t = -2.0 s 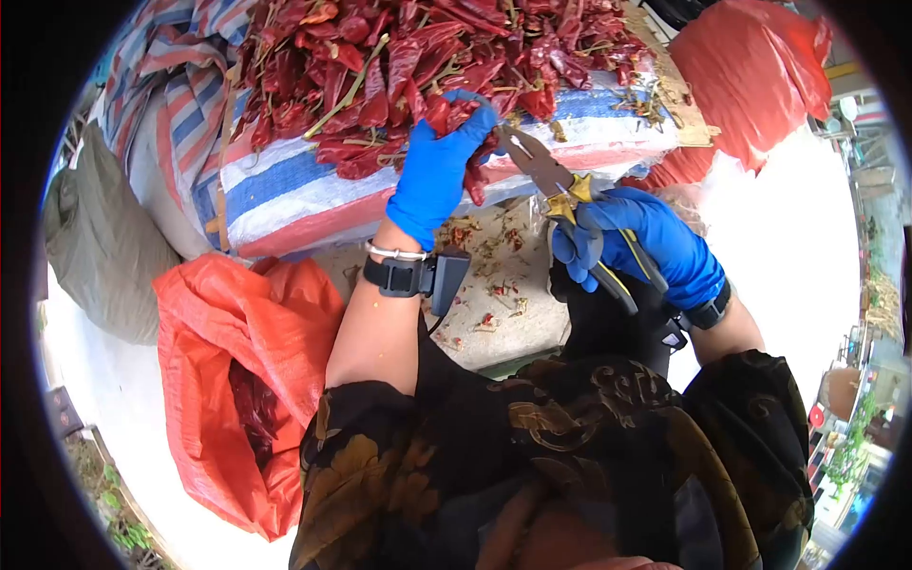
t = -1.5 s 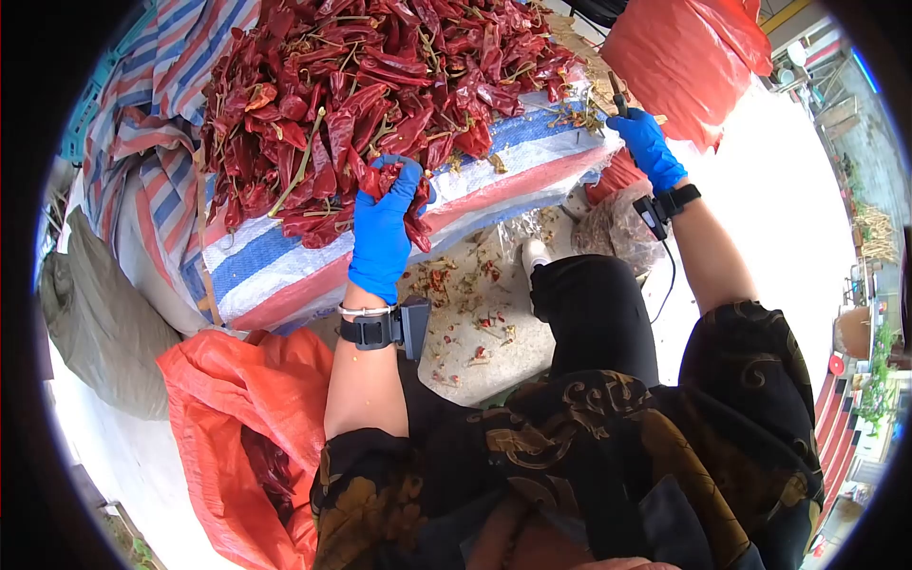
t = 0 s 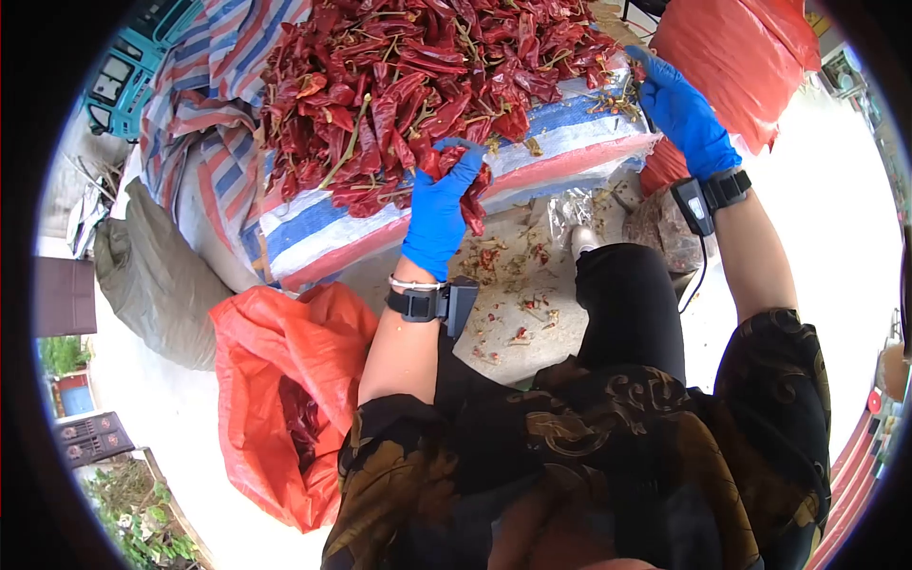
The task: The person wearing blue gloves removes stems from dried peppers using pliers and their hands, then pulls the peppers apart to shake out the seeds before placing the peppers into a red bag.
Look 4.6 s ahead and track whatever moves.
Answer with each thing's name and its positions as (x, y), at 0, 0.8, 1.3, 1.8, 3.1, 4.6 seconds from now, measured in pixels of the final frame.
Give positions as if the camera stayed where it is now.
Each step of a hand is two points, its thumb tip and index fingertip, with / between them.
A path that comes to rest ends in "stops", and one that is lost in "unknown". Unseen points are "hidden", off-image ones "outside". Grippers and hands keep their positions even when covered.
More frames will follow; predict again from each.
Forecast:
handful of dried red peppers: (456, 174) (506, 426) (362, 474) (305, 427) hidden hidden
left hand: (475, 156)/(470, 151) (535, 420)/(532, 393) (361, 462)/(353, 452) (302, 421)/(266, 422) (367, 372)/(356, 353) (430, 363)/(422, 342)
right hand: (652, 67)/(633, 56) (565, 378)/(525, 371) (661, 295)/(602, 270) (674, 263)/(638, 246) (734, 154)/(738, 130) (685, 73)/(677, 74)

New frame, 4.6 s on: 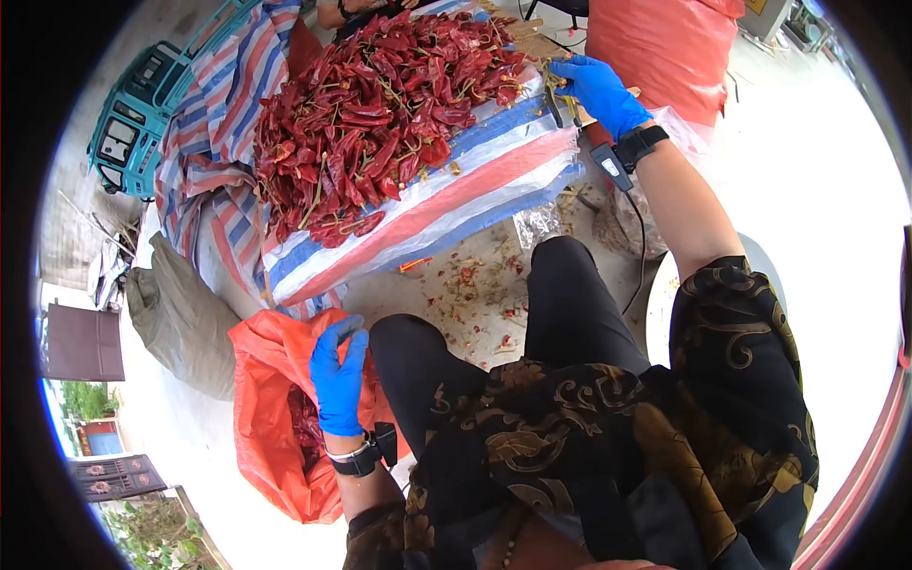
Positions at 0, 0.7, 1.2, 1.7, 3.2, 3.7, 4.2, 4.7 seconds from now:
yellow-handled pliers: (556, 100) (556, 100) (556, 100) (563, 90) (595, 87) stops
clear plastic bag of stems: (648, 199) (667, 191) (639, 171) stops
handful of pepper stem scraps: hidden hidden hidden hidden (520, 102) (515, 101) (530, 93) (613, 72)
left hand: (362, 338)/(356, 324) (372, 335)/(366, 320) (378, 325)/(371, 311) (372, 322)/(367, 308) (381, 316)/(374, 301) (378, 318)/(370, 303) (379, 326)/(371, 312) (375, 336)/(366, 322)
right hand: (556, 64)/(553, 68) (688, 139)/(687, 139) (569, 104)/(589, 97) (561, 89)/(567, 100) (526, 110)/(531, 87) (514, 102)/(523, 87) (526, 100)/(533, 98) (623, 83)/(628, 84)

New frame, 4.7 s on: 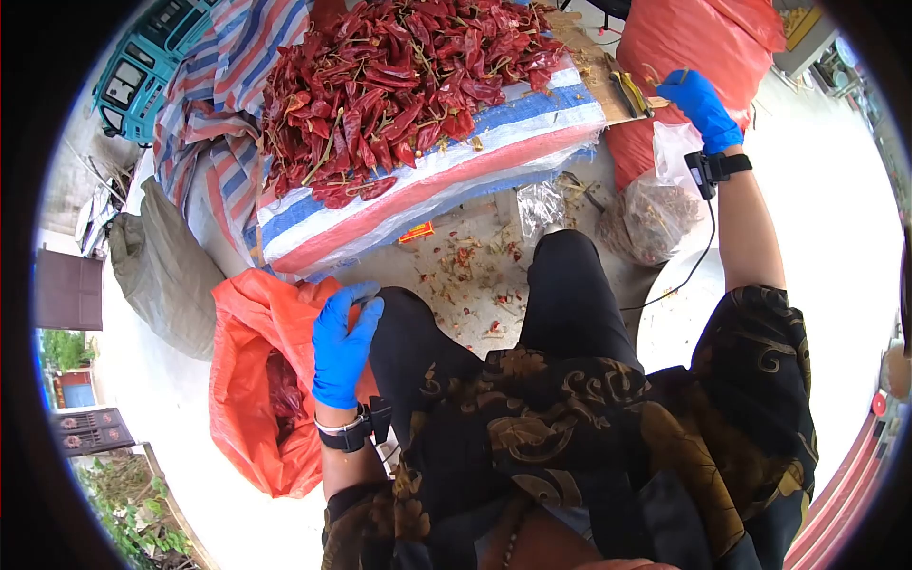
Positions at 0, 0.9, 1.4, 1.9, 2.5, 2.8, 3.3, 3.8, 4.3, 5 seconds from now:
left hand: (378, 308)/(369, 291) (373, 300)/(366, 282) (368, 295)/(362, 280) (372, 301)/(366, 287) (370, 319)/(361, 304) (368, 323)/(362, 306) (367, 330)/(362, 312) (378, 322)/(374, 303) (368, 325)/(364, 307) (362, 323)/(356, 306)
right hand: (662, 90)/(666, 92) (556, 105)/(559, 87) (531, 96)/(527, 86) (518, 106)/(514, 99) (473, 142)/(479, 128) (486, 129)/(483, 125) (542, 97)/(542, 93) (704, 142)/(705, 145) (652, 216)/(663, 181) (677, 164)/(705, 157)

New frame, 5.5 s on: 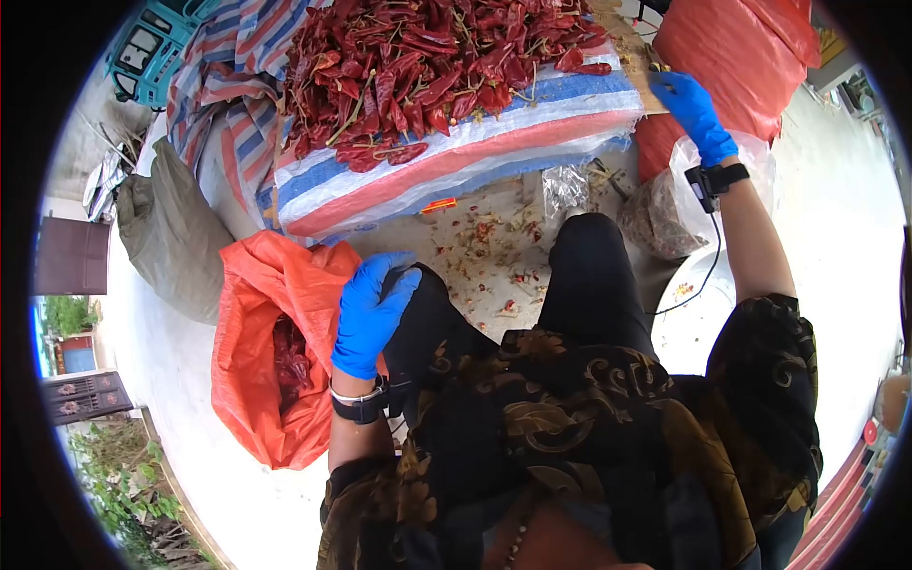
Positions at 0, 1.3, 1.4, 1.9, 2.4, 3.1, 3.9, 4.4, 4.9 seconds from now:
left hand: (413, 279)/(407, 259) (399, 311)/(393, 290) (401, 311)/(395, 290) (411, 305)/(403, 285) (421, 311)/(413, 290) (425, 308)/(420, 287) (437, 193)/(433, 189) (386, 143)/(385, 140) (336, 140)/(327, 137)
right hand: (654, 85)/(653, 79) (582, 79)/(567, 64) (585, 80)/(570, 66) (598, 77)/(593, 66) (603, 79)/(600, 66) (733, 126)/(731, 117) (441, 153)/(423, 131) (416, 144)/(402, 121) (426, 131)/(414, 115)

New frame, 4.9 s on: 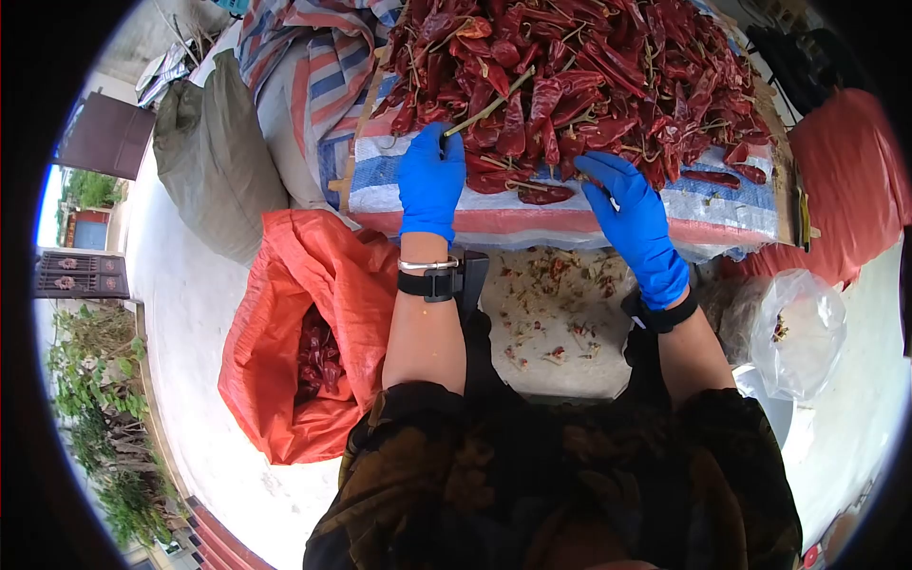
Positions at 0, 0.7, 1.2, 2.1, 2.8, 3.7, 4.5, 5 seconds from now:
long green pepper stalk: (492, 104) (660, 142) (840, 280) hidden hidden hidden hidden hidden
single dried red pepper: (710, 178) (710, 178) (710, 178) (724, 166) (627, 163) (643, 207) (633, 234) (628, 243)
left hand: (459, 139)/(447, 128) (611, 177)/(607, 152) (731, 313)/(744, 288) (629, 212)/(635, 201) (614, 186)/(604, 168) (645, 211)/(642, 193) (660, 207)/(666, 228) (653, 212)/(661, 241)
right hand: (589, 188)/(585, 163) (665, 168)/(657, 124) (833, 294)/(837, 283) (738, 185)/(737, 169) (659, 183)/(661, 152) (666, 196)/(661, 189) stops

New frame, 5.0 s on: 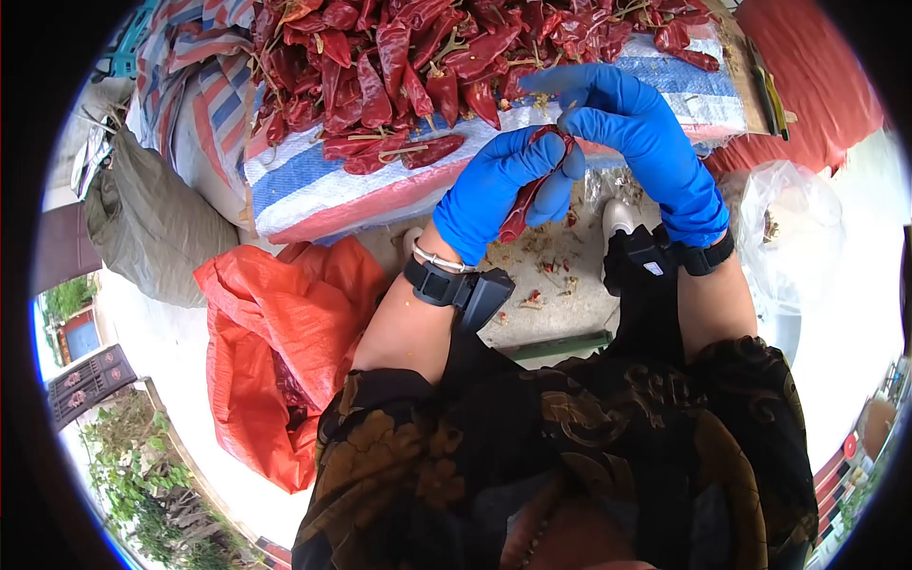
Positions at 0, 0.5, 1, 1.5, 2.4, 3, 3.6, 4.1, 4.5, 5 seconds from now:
single dried red pepper: (530, 185) (551, 146) (562, 153) (539, 148) (542, 149) (540, 147) (537, 182) (521, 184) (533, 133) (526, 171)
left hand: (549, 137)/(576, 170) (578, 154)/(580, 139) (580, 163)/(580, 128) (566, 139)/(548, 115) (558, 136)/(563, 145) (581, 153)/(582, 146) (552, 135)/(570, 159) (517, 121)/(553, 157) (563, 138)/(536, 113) (534, 125)/(558, 153)
right hand: (571, 111)/(561, 106) (561, 116)/(546, 118) (574, 107)/(546, 122) (562, 109)/(555, 104) (571, 103)/(561, 104) (560, 124)/(557, 119) (561, 114)/(558, 106) (565, 105)/(553, 102) (559, 105)/(565, 101) (568, 95)/(549, 95)

